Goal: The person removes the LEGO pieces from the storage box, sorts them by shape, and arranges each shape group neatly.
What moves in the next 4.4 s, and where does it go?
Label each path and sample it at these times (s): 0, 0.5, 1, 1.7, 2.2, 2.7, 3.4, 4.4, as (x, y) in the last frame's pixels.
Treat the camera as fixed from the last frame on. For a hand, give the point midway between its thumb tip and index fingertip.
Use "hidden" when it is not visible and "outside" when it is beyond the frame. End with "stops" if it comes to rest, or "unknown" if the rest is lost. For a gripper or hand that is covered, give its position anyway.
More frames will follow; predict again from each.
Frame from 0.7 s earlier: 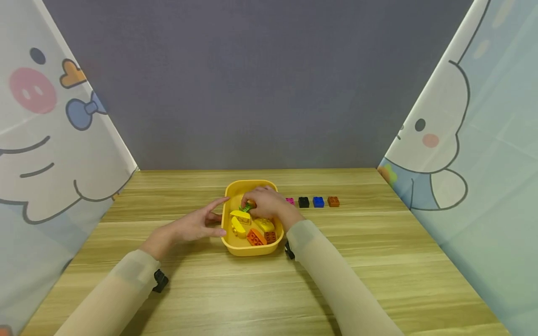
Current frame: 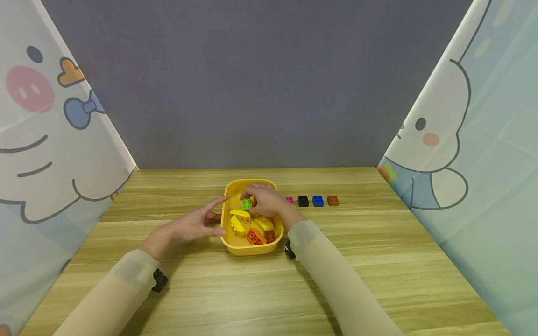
lime green square brick: (246, 203) (245, 205) (254, 193) (309, 191) (345, 192) (348, 199) stops
right hand: (242, 208) (240, 208) (250, 197) (308, 193) (345, 194) (350, 201) (349, 201) (331, 186)

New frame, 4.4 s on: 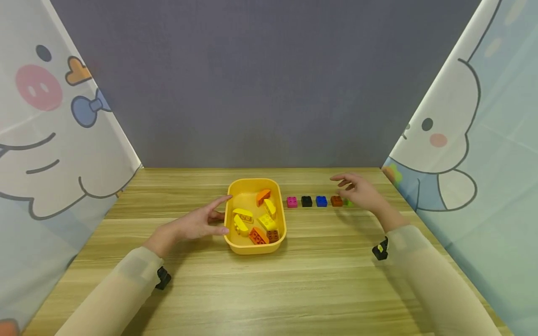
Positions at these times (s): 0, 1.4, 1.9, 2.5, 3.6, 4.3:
brown square brick: (272, 236) (272, 236) (268, 233) (263, 228) (257, 214) (271, 193)
right hand: (335, 186) (257, 225) (254, 220) (255, 225) (254, 220) (267, 198)

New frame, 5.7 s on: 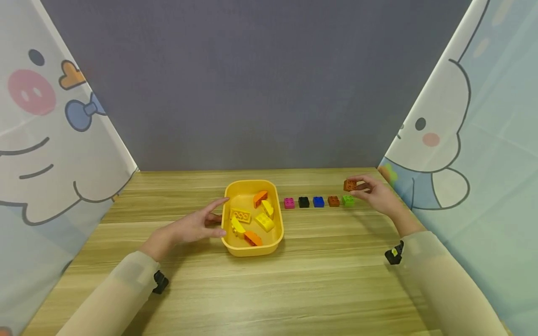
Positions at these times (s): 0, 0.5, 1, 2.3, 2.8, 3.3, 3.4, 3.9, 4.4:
brown square brick: (350, 186) (363, 192) (363, 200) hidden (362, 200) stops
right hand: (352, 187) (366, 193) (368, 201) (342, 189) (278, 205) (235, 224) (231, 227) (237, 231) (237, 223)

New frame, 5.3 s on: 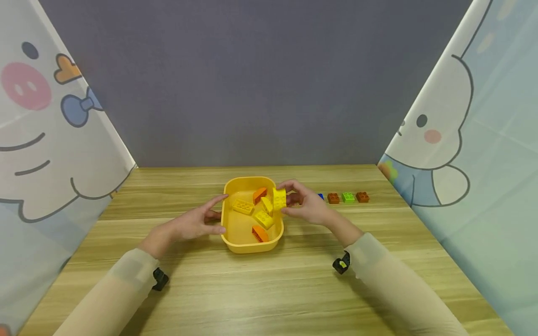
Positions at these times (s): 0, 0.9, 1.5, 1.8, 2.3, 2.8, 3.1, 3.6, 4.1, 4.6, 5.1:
yellow curved brick: (279, 199) (295, 218) stops
right hand: (278, 202) (293, 219) (291, 218) (292, 217) (295, 215) (285, 208) (265, 207) (240, 204) (238, 213) stops

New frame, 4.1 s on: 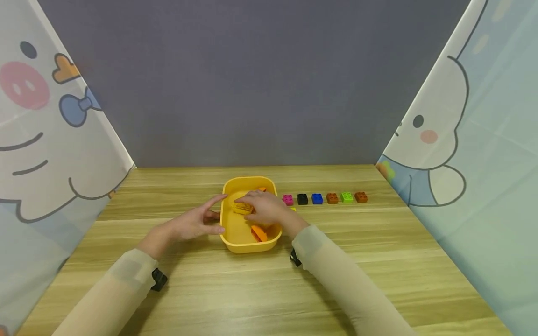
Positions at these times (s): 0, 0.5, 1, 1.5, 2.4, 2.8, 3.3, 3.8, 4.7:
yellow curved brick: (242, 207) (245, 211) (244, 209) (242, 210) (244, 199) (270, 197) (298, 199) (310, 206) (309, 216)
right hand: (237, 213) (238, 215) (240, 214) (240, 212) (242, 202) (269, 200) (298, 203) (313, 208) (310, 217)

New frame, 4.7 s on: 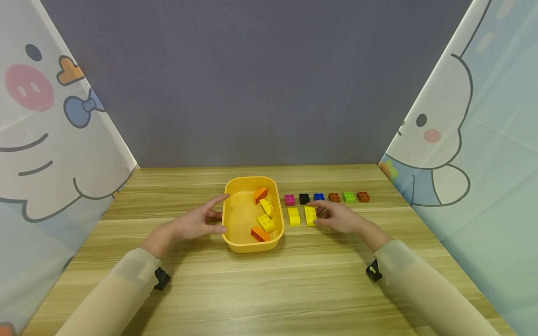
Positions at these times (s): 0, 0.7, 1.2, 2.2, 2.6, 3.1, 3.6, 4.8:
orange curved brick: (260, 234) (260, 234) (260, 234) (260, 234) (260, 234) (259, 235) (252, 233) (248, 221)
right hand: (311, 217) (310, 214) (310, 214) (294, 203) (260, 227) (254, 238) (250, 235) (243, 225)

